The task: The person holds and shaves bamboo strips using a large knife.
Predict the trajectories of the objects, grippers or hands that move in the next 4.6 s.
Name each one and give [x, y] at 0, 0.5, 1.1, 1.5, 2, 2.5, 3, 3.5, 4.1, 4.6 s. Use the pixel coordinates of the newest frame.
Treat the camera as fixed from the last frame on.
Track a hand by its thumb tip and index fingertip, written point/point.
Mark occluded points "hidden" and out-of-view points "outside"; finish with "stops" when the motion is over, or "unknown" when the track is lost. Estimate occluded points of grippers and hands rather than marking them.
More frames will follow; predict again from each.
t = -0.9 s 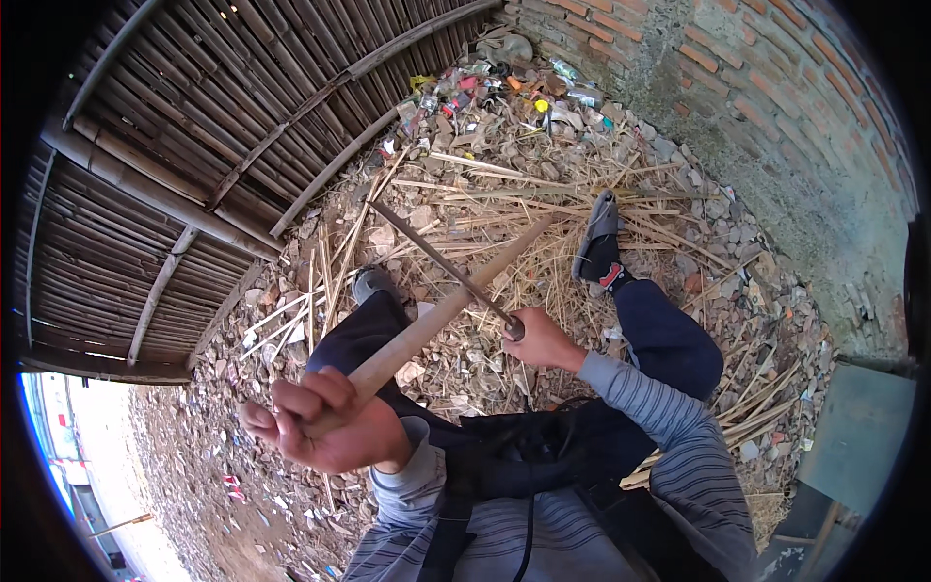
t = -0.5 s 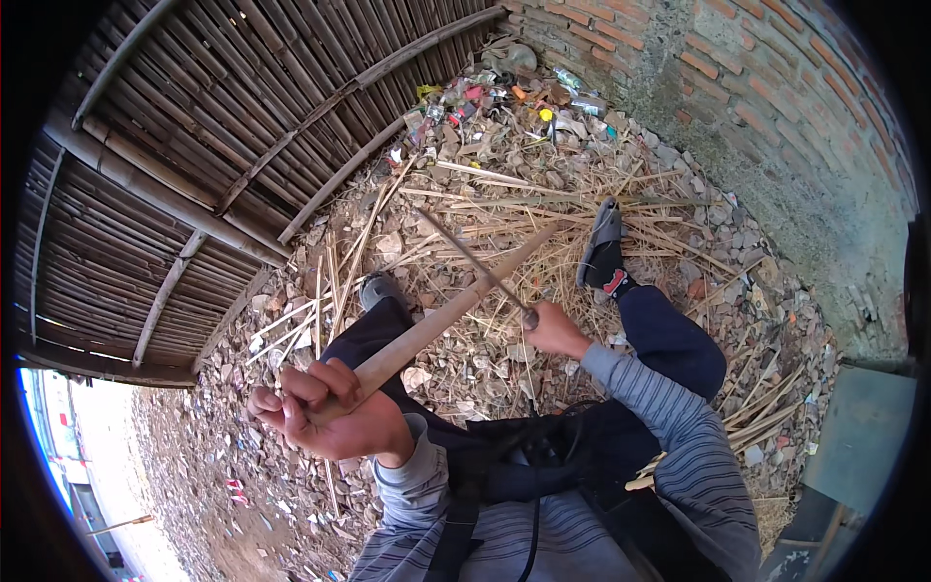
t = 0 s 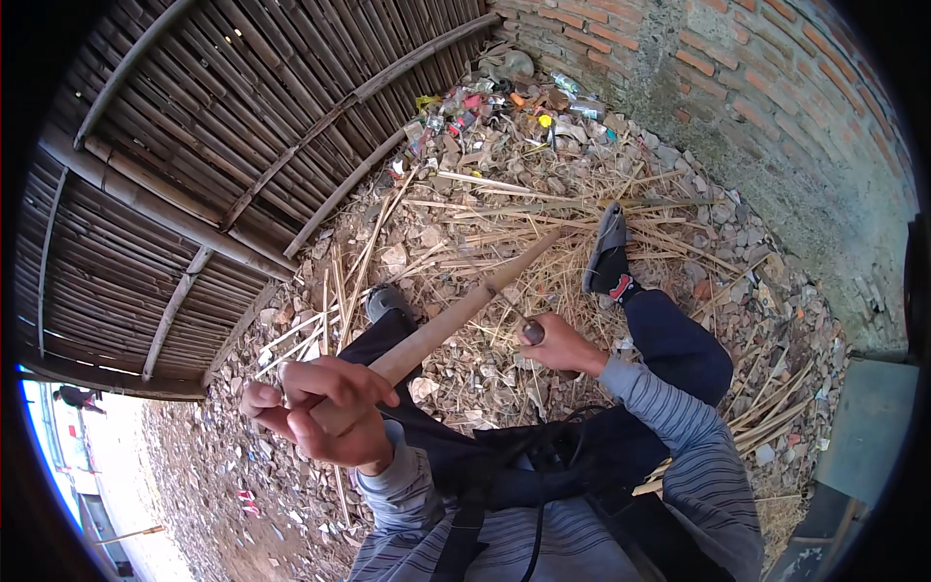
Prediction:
large machete knife: [492, 288] [449, 283] [519, 275] [492, 265] [491, 269] [465, 276] [444, 278] [390, 320] [486, 266] [470, 313]
long bamboo strip: [444, 323] [442, 334] [452, 331] [469, 335] [466, 324] [469, 328] [467, 324] [455, 323] [450, 328] [477, 343]
left hand: [282, 434]/[286, 389] [324, 424]/[257, 427] [275, 461]/[341, 428] [365, 514]/[408, 466] [295, 437]/[358, 441] [307, 445]/[362, 436] [308, 432]/[346, 429] [294, 426]/[333, 418] [275, 440]/[293, 402] [394, 434]/[352, 402]
right hand: [523, 347]/[535, 344] [512, 354]/[520, 350] [546, 338]/[554, 336] [526, 354]/[538, 348] [529, 352]/[539, 348] [516, 359]/[528, 352] [513, 357]/[527, 352] [498, 368]/[495, 356] [533, 326]/[542, 325] [530, 351]/[528, 343]

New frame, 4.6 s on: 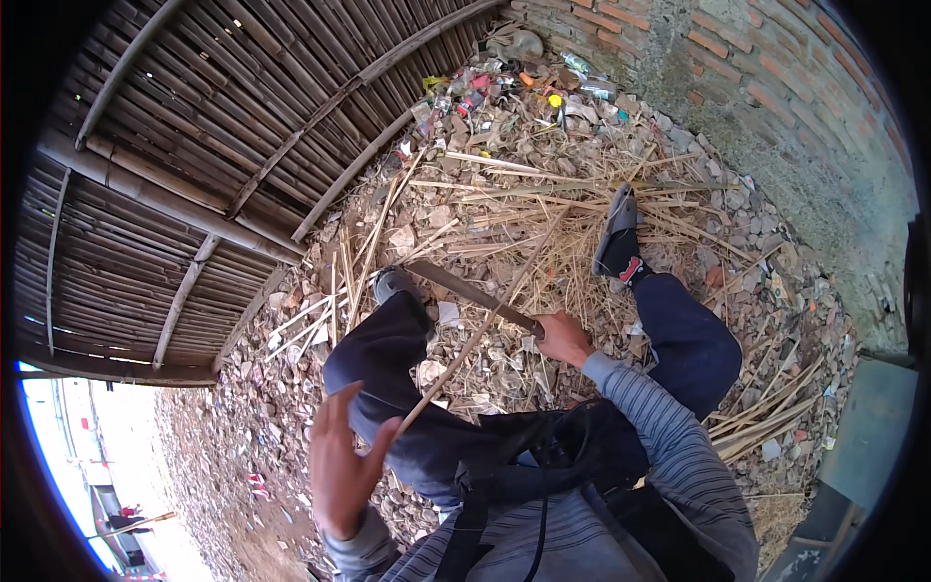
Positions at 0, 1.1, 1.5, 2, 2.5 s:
large machete knife: [477, 297] [485, 213] [430, 297] [513, 142] [523, 103]
long bamboo strip: [480, 329] [503, 270] [492, 244] [477, 266] [463, 300]
left hand: [393, 421]/[352, 389] [461, 401]/[455, 411] [457, 389]/[453, 400] [435, 436]/[427, 444] [411, 459]/[399, 461]
right hand: [538, 336]/[535, 328] [562, 268]/[555, 251] [534, 321]/[514, 295] [589, 206]/[581, 188] [604, 157]/[597, 142]

